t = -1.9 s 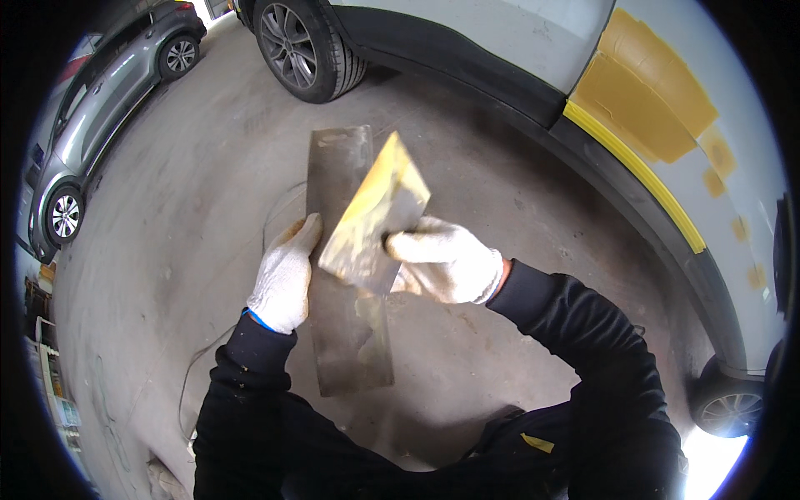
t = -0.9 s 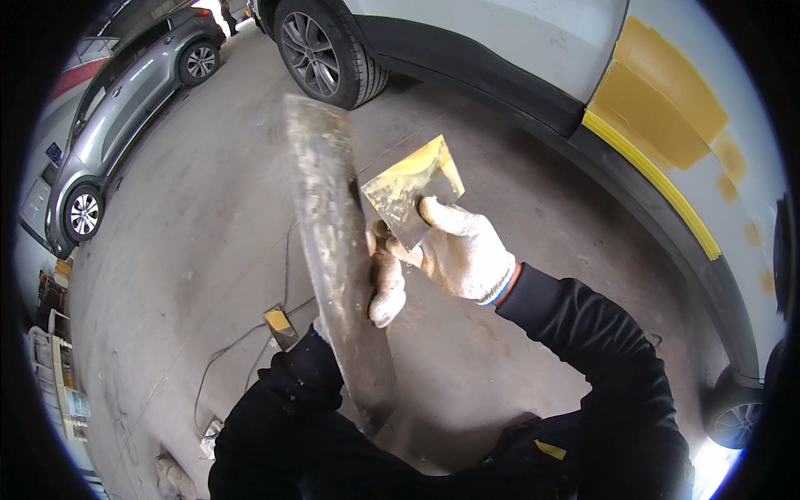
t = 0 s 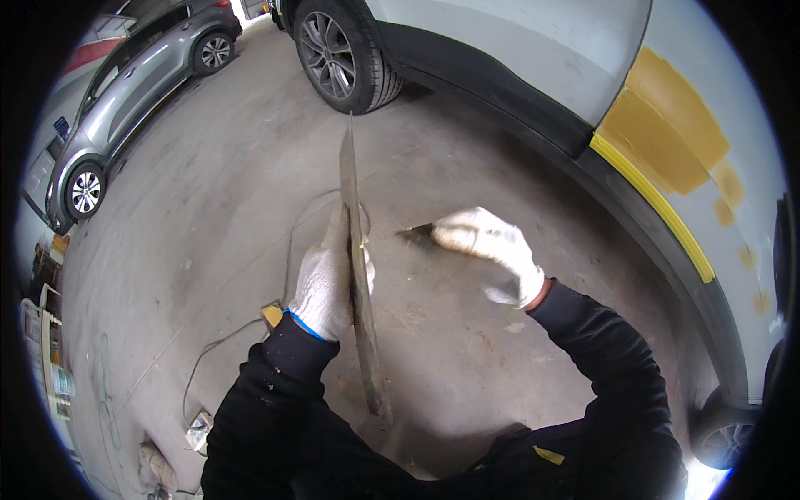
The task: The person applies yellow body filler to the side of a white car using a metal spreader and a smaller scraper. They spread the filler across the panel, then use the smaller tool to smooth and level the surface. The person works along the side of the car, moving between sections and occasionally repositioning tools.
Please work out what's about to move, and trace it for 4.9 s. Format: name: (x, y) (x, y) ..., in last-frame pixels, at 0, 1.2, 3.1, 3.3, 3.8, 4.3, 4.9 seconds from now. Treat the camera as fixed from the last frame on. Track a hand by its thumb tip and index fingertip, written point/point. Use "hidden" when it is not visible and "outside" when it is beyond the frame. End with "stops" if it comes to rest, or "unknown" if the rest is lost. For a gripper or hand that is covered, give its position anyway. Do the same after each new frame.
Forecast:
long metal spreader blade: (359, 262) (359, 287) (539, 201) (611, 211) (644, 109) (601, 92) (634, 84)
small metal scraper: (419, 234) (468, 220) (606, 223) (651, 250) (661, 227) (641, 207) (690, 256)
left hand: (335, 211)/(365, 243) (353, 226)/(344, 221) (537, 211)/(522, 186) (610, 236)/(607, 207) (645, 128)/(634, 104) (590, 71)/(586, 69) (620, 87)/(624, 74)
right hand: (452, 263)/(433, 236) (476, 251)/(457, 219) (605, 242)/(600, 220) (643, 263)/(637, 258) (657, 252)/(665, 220) (645, 234)/(646, 201) (700, 253)/(697, 241)

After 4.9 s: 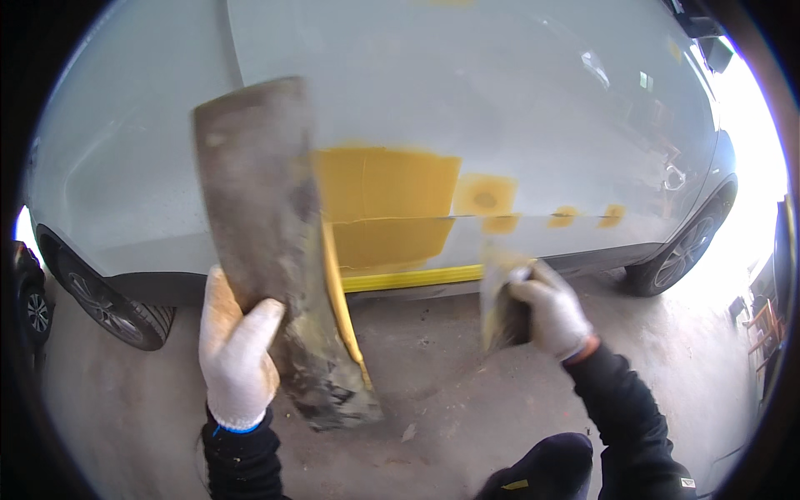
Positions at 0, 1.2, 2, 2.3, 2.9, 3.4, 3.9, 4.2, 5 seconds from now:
long metal spreader blade: (285, 256) (361, 191) (365, 195) (370, 244) (378, 291) (366, 231) (359, 209) (367, 261) (364, 262)
small metal scraper: (505, 302) (420, 184) (430, 184) (426, 235) (418, 283) (437, 218) (423, 193) (419, 252) (430, 249)
left hand: (268, 297)/(268, 250) (289, 220)/(309, 171) (302, 212)/(320, 170) (305, 263)/(327, 223) (327, 308)/(343, 281) (299, 253)/(321, 208) (275, 235)/(320, 180) (307, 287)/(331, 244) (301, 292)/(325, 240)
right hand: (515, 292)/(504, 275) (432, 207)/(406, 161) (447, 209)/(406, 172) (434, 255)/(402, 223) (425, 298)/(397, 276) (443, 246)/(406, 207) (434, 213)/(394, 184) (424, 268)/(391, 247) (438, 273)/(401, 239)

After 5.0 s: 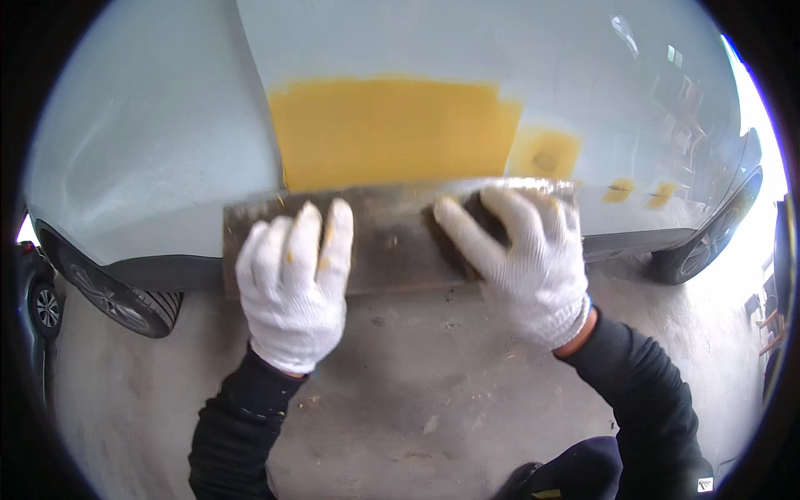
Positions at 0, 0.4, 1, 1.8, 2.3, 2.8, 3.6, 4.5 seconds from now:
long metal spreader blade: (398, 237) (412, 132) (397, 206) (406, 285) (417, 252) (416, 181) (401, 222) (408, 157)
small metal scraper: (481, 222) (496, 121) (467, 189) (446, 273) (494, 229) (493, 167) (461, 209) (492, 145)
left hand: (315, 276)/(346, 208) (306, 169)/(363, 92) (309, 245)/(347, 172) (357, 303)/(370, 266) (341, 271)/(354, 223) (316, 208)/(347, 142) (312, 248)/(353, 194) (331, 173)/(361, 116)
right hand: (488, 253)/(446, 209) (499, 155)/(462, 103) (481, 218)/(435, 177) (453, 297)/(428, 266) (500, 261)/(462, 215) (499, 205)/(463, 139) (463, 230)/(425, 201) (497, 186)/(463, 128)

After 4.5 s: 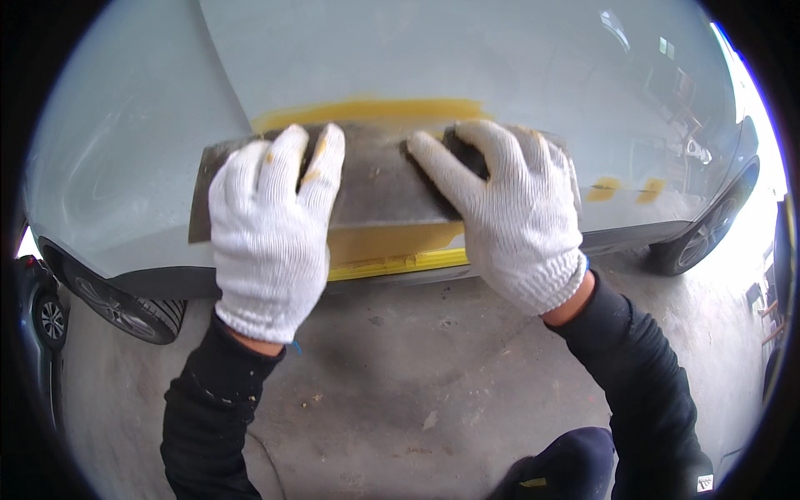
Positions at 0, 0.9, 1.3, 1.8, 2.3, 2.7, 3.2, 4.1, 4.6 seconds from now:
long metal spreader blade: (378, 174) (381, 250) (391, 288) (414, 351) (429, 368) (185, 326) (344, 411) (258, 373) (183, 284)
small metal scraper: (460, 155) (436, 235) (427, 277) (457, 332) (476, 368) (601, 257) (534, 372) (499, 341) (509, 301)
left hand: (308, 193)/(331, 138) (316, 278)/(338, 226) (342, 310)/(355, 268) (369, 381)/(379, 340) (369, 393)/(387, 354) (334, 407)/(312, 381) (368, 438)/(338, 384) (233, 418)/(201, 373) (160, 341)/(127, 333)
right hand: (468, 195)/(430, 142) (438, 258)/(404, 232) (434, 296)/(406, 266) (455, 361)/(434, 322) (477, 385)/(476, 349) (648, 231)/(607, 226) (553, 375)/(524, 361) (519, 328)/(493, 324) (522, 296)/(497, 251)

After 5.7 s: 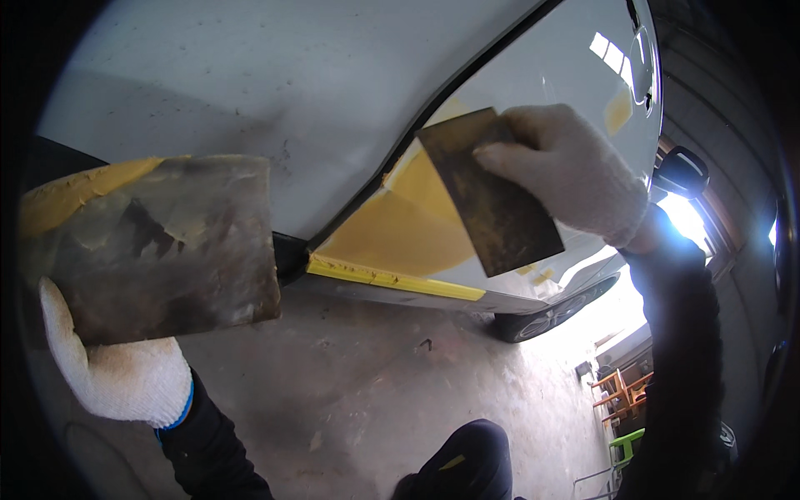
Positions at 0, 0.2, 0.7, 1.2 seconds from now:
long metal spreader blade: (131, 250) (132, 249) (187, 277) (101, 191)
small metal scraper: (488, 194) (447, 227) (409, 264) (444, 261)
left hand: (105, 289)/(51, 273) (112, 285)/(55, 268) (143, 312)/(102, 270) unknown
right hand: (484, 148)/(487, 147) (438, 184)/(450, 183) (502, 267)/(452, 224) (466, 234)/(466, 233)

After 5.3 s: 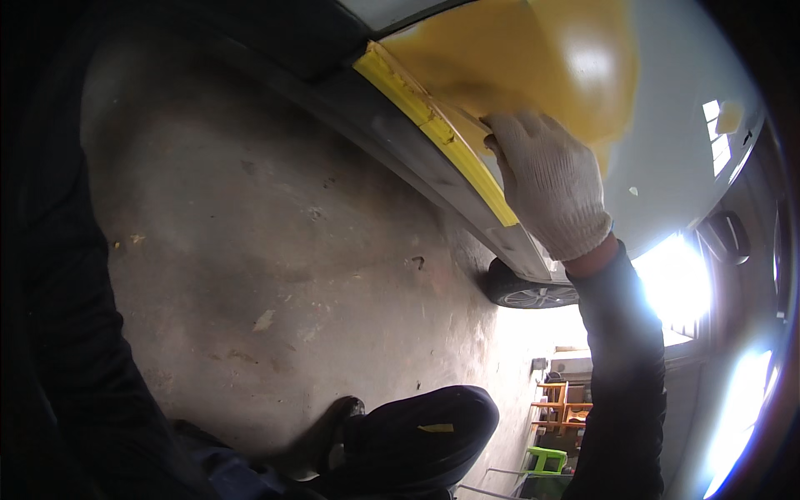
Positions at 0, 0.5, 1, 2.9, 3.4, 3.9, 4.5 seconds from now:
long metal spreader blade: hidden hidden (448, 61) hidden hidden outside (423, 21)
small metal scraper: (472, 122) (518, 177) (534, 202) (425, 48) (473, 97) (515, 167) (609, 203)
right hand: (498, 146)/(497, 132) (529, 198)/(527, 186) (554, 219)/(553, 202) (452, 90)/(444, 38) (513, 133)/(497, 107) (545, 194)/(533, 177) (610, 204)/(612, 167)

